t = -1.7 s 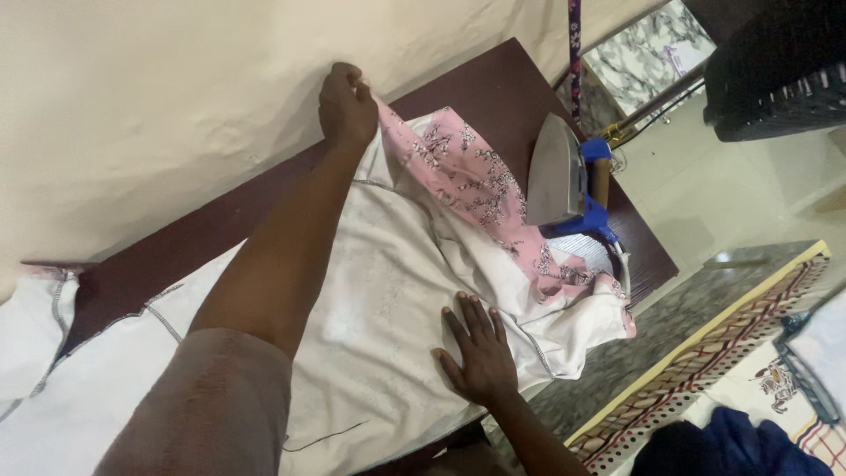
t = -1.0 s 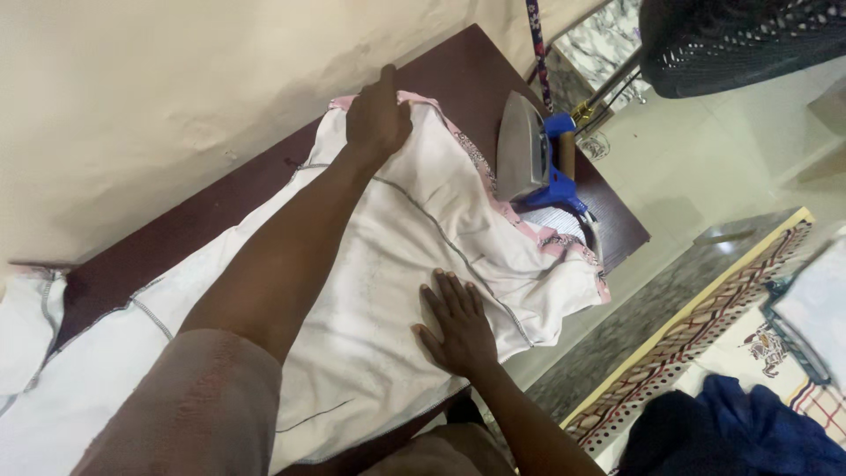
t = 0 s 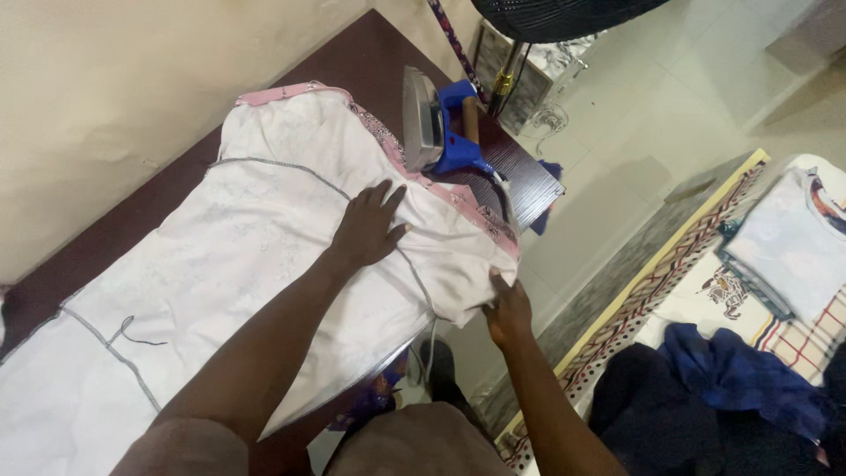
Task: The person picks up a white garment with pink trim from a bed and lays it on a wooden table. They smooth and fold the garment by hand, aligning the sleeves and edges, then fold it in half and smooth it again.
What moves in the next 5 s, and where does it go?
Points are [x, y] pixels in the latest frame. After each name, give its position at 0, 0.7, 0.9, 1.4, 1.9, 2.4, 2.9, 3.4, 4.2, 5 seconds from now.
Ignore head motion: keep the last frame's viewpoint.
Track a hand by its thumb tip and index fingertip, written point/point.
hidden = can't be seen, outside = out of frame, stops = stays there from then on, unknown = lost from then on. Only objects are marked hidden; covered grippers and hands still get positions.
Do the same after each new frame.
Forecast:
white dress with pink trim: [231, 271] [243, 271] [246, 266] [223, 241] [315, 254] [318, 259] [313, 252] [297, 258] [311, 250] [281, 287]
left hand: [407, 226]/[402, 185] [427, 236]/[446, 224] [411, 219]/[428, 201] [391, 137]/[403, 113] [371, 106]/[370, 98] [360, 68]/[344, 45] [381, 126]/[383, 99] [368, 141]/[370, 124] [386, 74]/[385, 55] [329, 134]/[307, 100]
right hand: [500, 272]/[494, 267] [489, 307]/[493, 294] [496, 304]/[500, 291] [501, 282]/[508, 275] [527, 261]/[531, 266] [534, 271]/[545, 270] [420, 239]/[431, 202] [429, 247]/[438, 206] [433, 246]/[440, 205] [439, 251]/[447, 210]

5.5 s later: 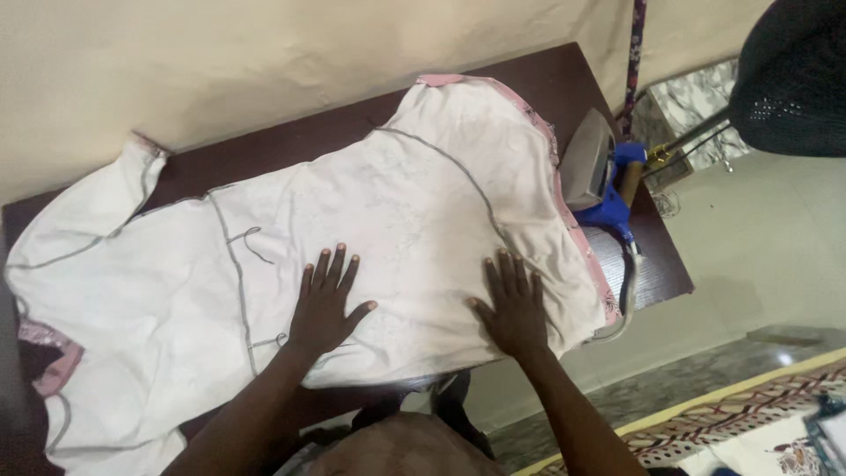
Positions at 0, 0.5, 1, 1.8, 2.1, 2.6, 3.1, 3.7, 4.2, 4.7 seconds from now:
white dress with pink trim: [337, 231] [349, 276] [343, 287] [256, 295] [215, 309] [219, 303] [218, 309] [260, 305] [281, 281] [300, 307]
left hand: [374, 305]/[354, 256] [333, 364]/[289, 335] [301, 389]/[266, 367] [41, 416]/[33, 421] outside outside [61, 360]/[13, 338] [70, 353]/[26, 327] [137, 355]/[93, 322] [171, 419]/[129, 390]
right hand: [472, 301]/[491, 259] [453, 336]/[460, 288] [435, 344]/[435, 297] [228, 410]/[222, 358] [175, 427]/[168, 373] [141, 454]/[132, 401] [148, 390]/[141, 340] [215, 352]/[220, 300] [280, 338]/[289, 289] [333, 367]/[345, 319]

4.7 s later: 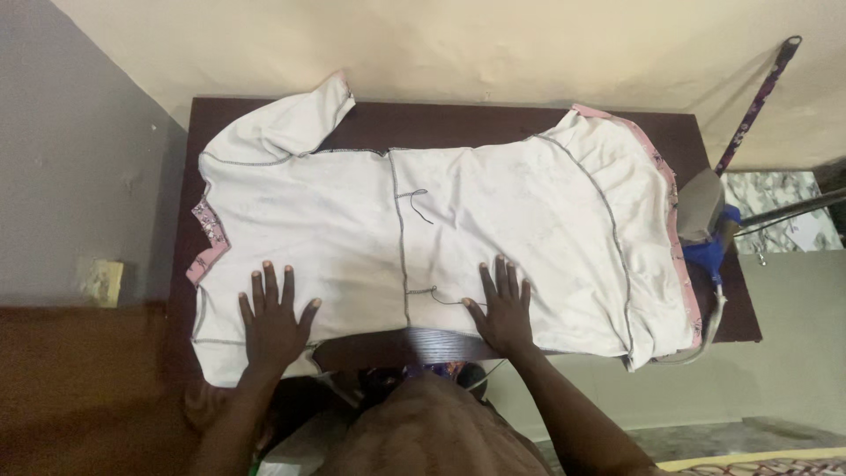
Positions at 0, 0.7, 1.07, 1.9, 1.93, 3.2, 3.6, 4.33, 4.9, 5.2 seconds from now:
white dress with pink trim: [456, 238] [466, 230] [458, 249] [413, 288] [414, 289] [450, 299] [454, 279] [432, 253] [418, 249] [421, 237]
left hand: [318, 303]/[287, 267] [265, 390]/[223, 405] [267, 409]/[262, 402] [264, 433]/[283, 415] [262, 431]/[280, 413] [300, 436]/[273, 389] [219, 369]/[224, 353] [178, 313]/[181, 310] [137, 247]/[142, 240] [185, 208]/[175, 205]
right hand: [464, 300]/[485, 262] [479, 377]/[470, 359] [424, 435]/[417, 405] outside/[285, 431] outside/[285, 427] [311, 415]/[302, 392] [420, 386]/[421, 335] [597, 369]/[591, 347] [609, 329]/[601, 319] [604, 294]/[601, 288]

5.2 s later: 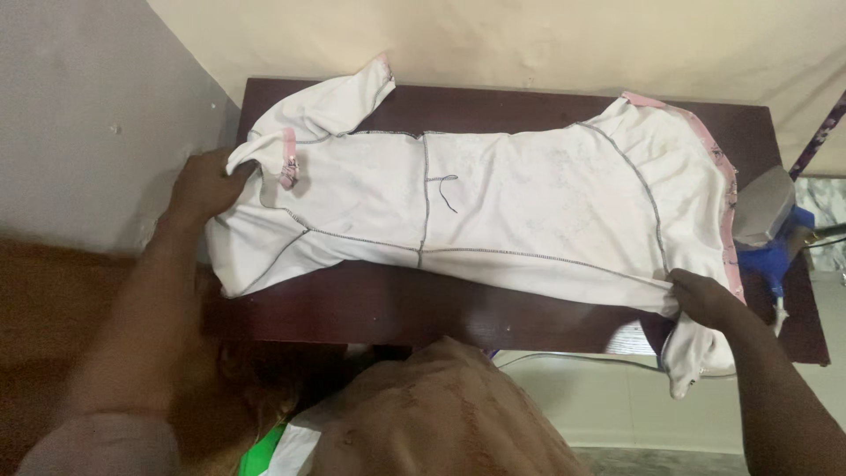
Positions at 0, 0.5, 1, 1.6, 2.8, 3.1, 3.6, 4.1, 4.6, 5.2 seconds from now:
white dress with pink trim: [478, 212] [485, 211] [487, 207] [491, 184] [486, 202] [484, 199] [489, 192] [479, 206] [472, 215] [452, 205]
left hand: [257, 165]/[247, 163] [306, 199]/[286, 160] [371, 256]/[370, 244] [334, 225]/[331, 215] [333, 234]/[328, 227] [334, 222]/[333, 218] [270, 266]/[230, 264] [226, 274]/[215, 272] [224, 273]/[214, 269] [213, 272]/[206, 274]
right hand: [670, 288]/[666, 282] [655, 292]/[666, 271] [689, 361]/[712, 325] [758, 270]/[739, 249] [644, 239]/[641, 240] [633, 215]/[640, 203] [522, 276]/[515, 249] [537, 294]/[527, 251] [508, 266]/[503, 239] [477, 235]/[481, 235]

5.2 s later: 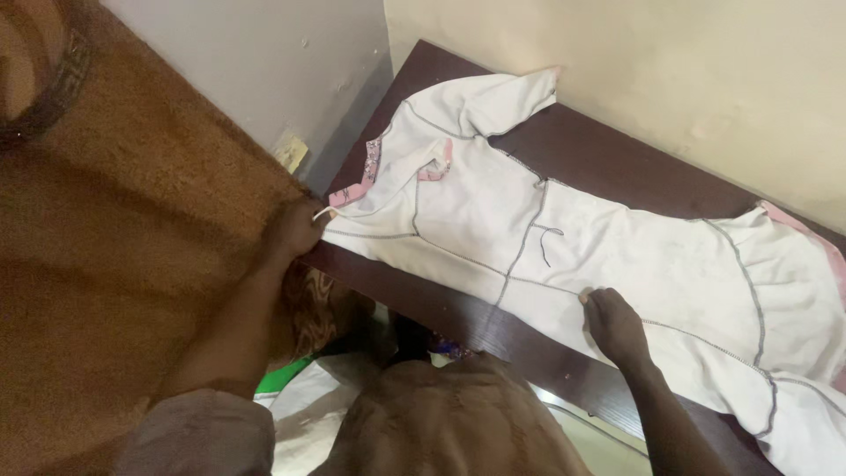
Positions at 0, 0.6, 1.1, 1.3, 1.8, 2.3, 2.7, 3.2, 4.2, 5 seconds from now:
white dress with pink trim: [582, 264] [576, 286] [575, 282] [575, 267] [570, 255] [531, 269] [543, 275] [587, 266] [586, 273] [594, 293]
left hand: [332, 214]/[325, 211] [395, 178]/[391, 158] [400, 174]/[399, 164] [396, 171]/[400, 159] [355, 216]/[357, 198] [344, 203]/[342, 192] [344, 206]/[344, 197] [345, 205]/[342, 199] [330, 227]/[330, 214] [466, 270]/[465, 222]
right hand: [587, 302]/[588, 303] [475, 289]/[479, 280] [443, 228]/[463, 180] [423, 195]/[423, 138] [416, 160]/[417, 134] [463, 165]/[466, 152] [471, 152]/[469, 138] [465, 234]/[461, 237] [485, 317]/[474, 301] [509, 290]/[526, 261]

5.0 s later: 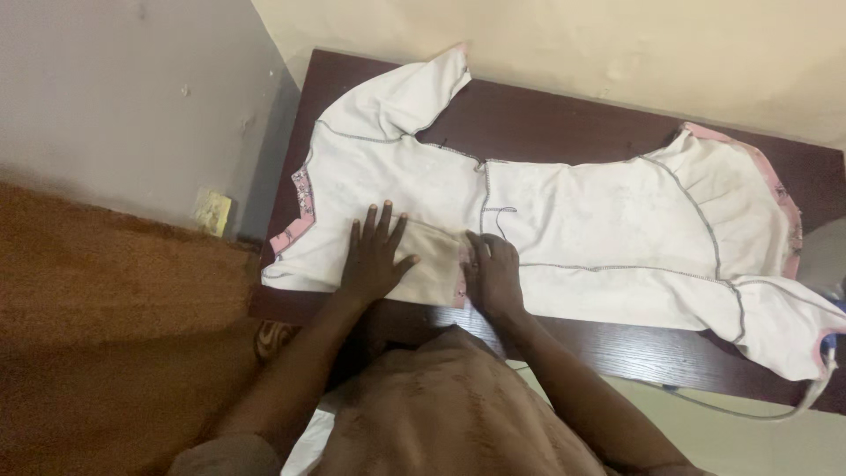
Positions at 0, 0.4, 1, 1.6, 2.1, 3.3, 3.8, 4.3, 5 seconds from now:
white dress with pink trim: [542, 241] [549, 233] [552, 230] [546, 233] [535, 225] [545, 223] [538, 225] [552, 224] [563, 222]
left hand: [419, 258]/[403, 212] [420, 249]/[405, 207] [417, 247]/[399, 207] [390, 172]/[375, 160] [400, 73]/[388, 65] [393, 30]/[396, 32] [375, 42]/[379, 10] [380, 60]/[383, 36] [346, 65]/[352, 47]
right hand: [464, 263]/[472, 230] [457, 293]/[461, 250] [594, 256]/[621, 229] [613, 283]/[649, 262] [529, 247]/[556, 219] [468, 208]/[489, 176] [546, 169]/[558, 149] [651, 192]/[669, 160] [691, 182]/[689, 163]

